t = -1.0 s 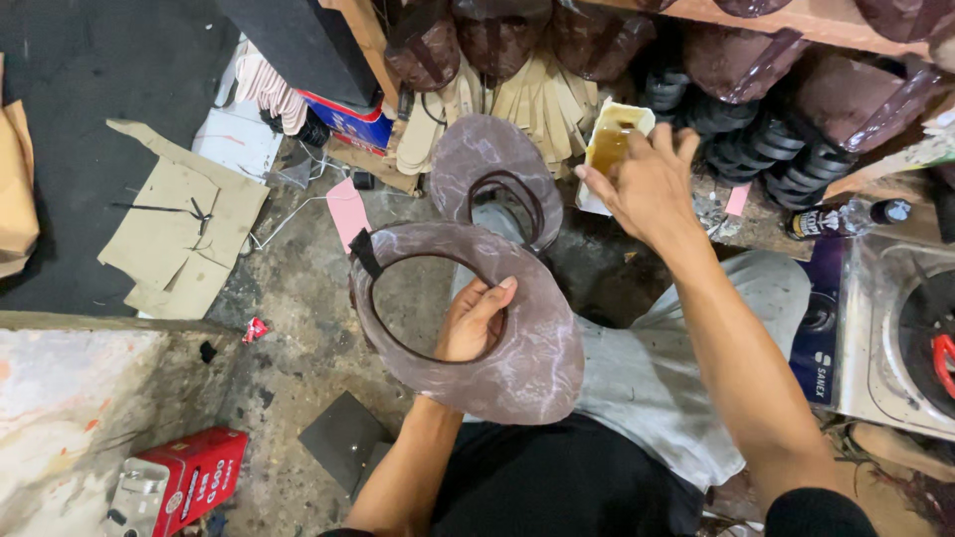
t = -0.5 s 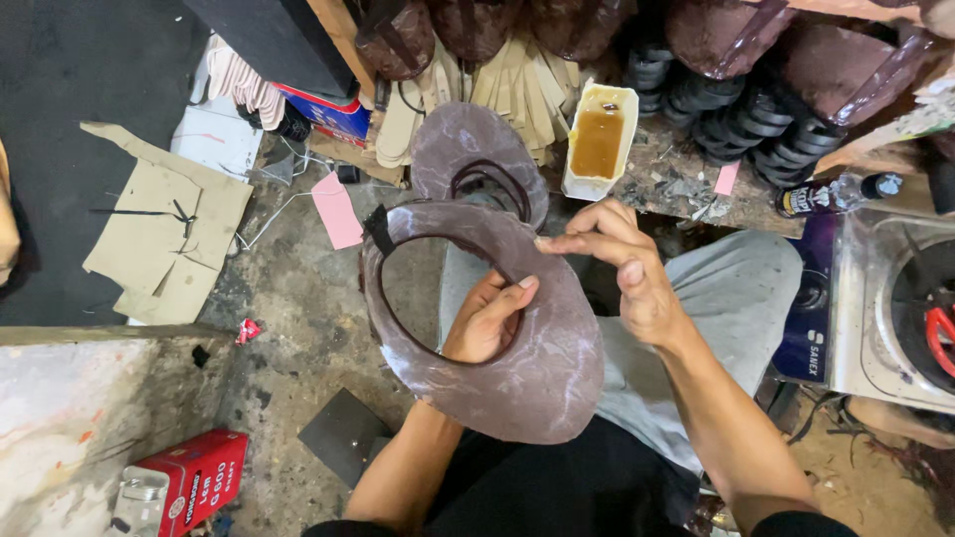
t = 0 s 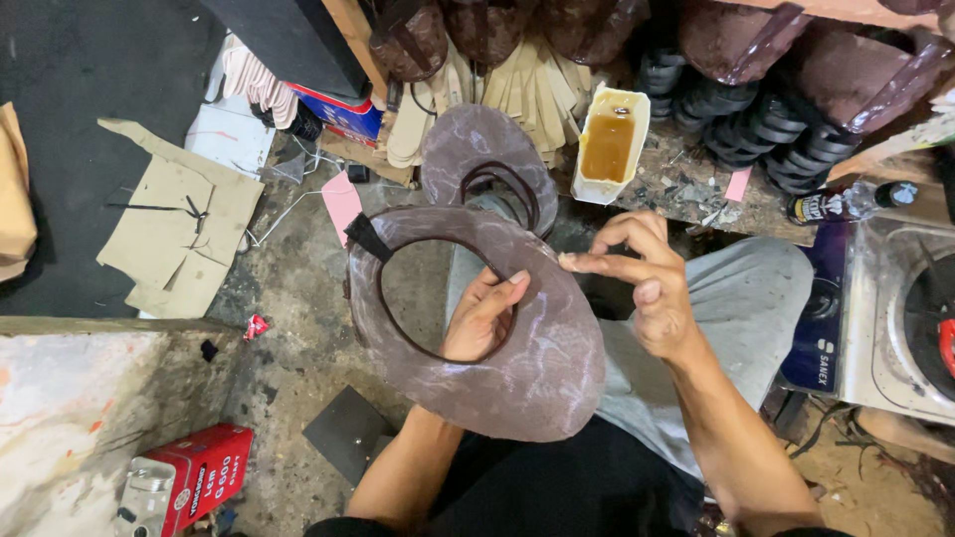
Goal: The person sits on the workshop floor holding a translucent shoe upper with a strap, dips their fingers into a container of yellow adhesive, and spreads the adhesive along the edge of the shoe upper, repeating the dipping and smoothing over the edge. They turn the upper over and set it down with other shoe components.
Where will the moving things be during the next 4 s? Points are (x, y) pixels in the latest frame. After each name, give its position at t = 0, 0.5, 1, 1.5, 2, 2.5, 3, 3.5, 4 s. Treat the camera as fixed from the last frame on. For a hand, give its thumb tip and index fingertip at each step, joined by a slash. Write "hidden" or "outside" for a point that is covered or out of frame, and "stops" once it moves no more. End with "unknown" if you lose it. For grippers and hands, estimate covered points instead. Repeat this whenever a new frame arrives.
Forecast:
brown marbled shoe upper with black strap: (486, 321) (484, 322) (475, 308) (450, 296) (484, 299) (457, 298) (457, 296) (444, 305) (469, 349)
left hand: (519, 277)/(534, 262) (513, 279)/(528, 263) (527, 304)/(535, 271) (501, 299)/(510, 272) (535, 306)/(547, 273) (514, 298)/(524, 266) (514, 299)/(523, 263) (500, 291)/(507, 262) (520, 298)/(522, 265)
right hand: (651, 290)/(570, 255) (638, 307)/(573, 259) (563, 294)/(575, 212) (557, 184)/(610, 172) (683, 247)/(567, 258) (723, 260)/(599, 282) (707, 270)/(593, 278) (701, 281)/(590, 276) (583, 277)/(582, 235)

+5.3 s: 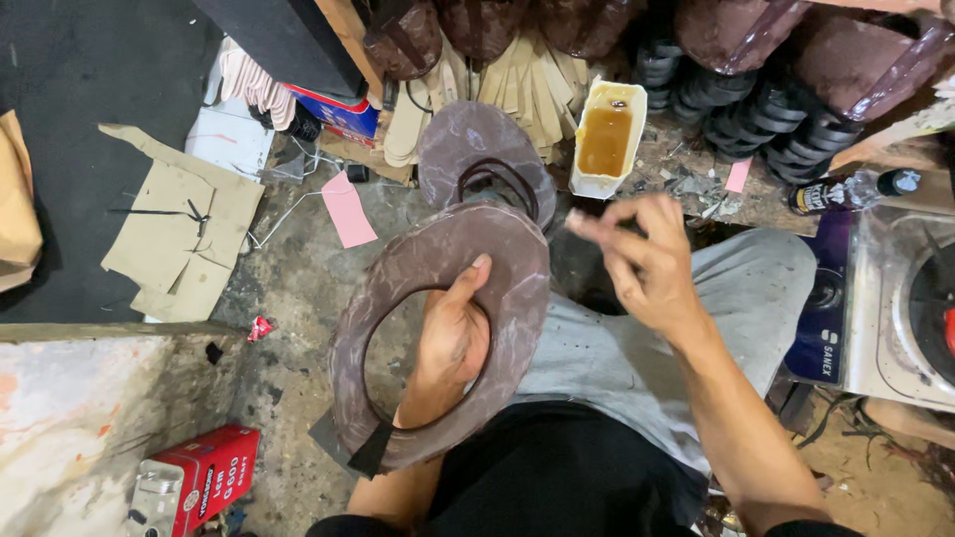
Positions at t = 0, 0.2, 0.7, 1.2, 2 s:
brown marbled shoe upper with black strap: (442, 334) (445, 331) (448, 337) (460, 343) (458, 343)
left hand: (474, 266)/(482, 252) (495, 285)/(497, 260) (485, 279)/(491, 258) (499, 284)/(507, 262) (494, 297)/(503, 276)
right hand: (603, 242)/(581, 215) (589, 180)/(602, 150) (603, 194)/(593, 200) (646, 301)/(575, 252) (574, 184)/(593, 143)

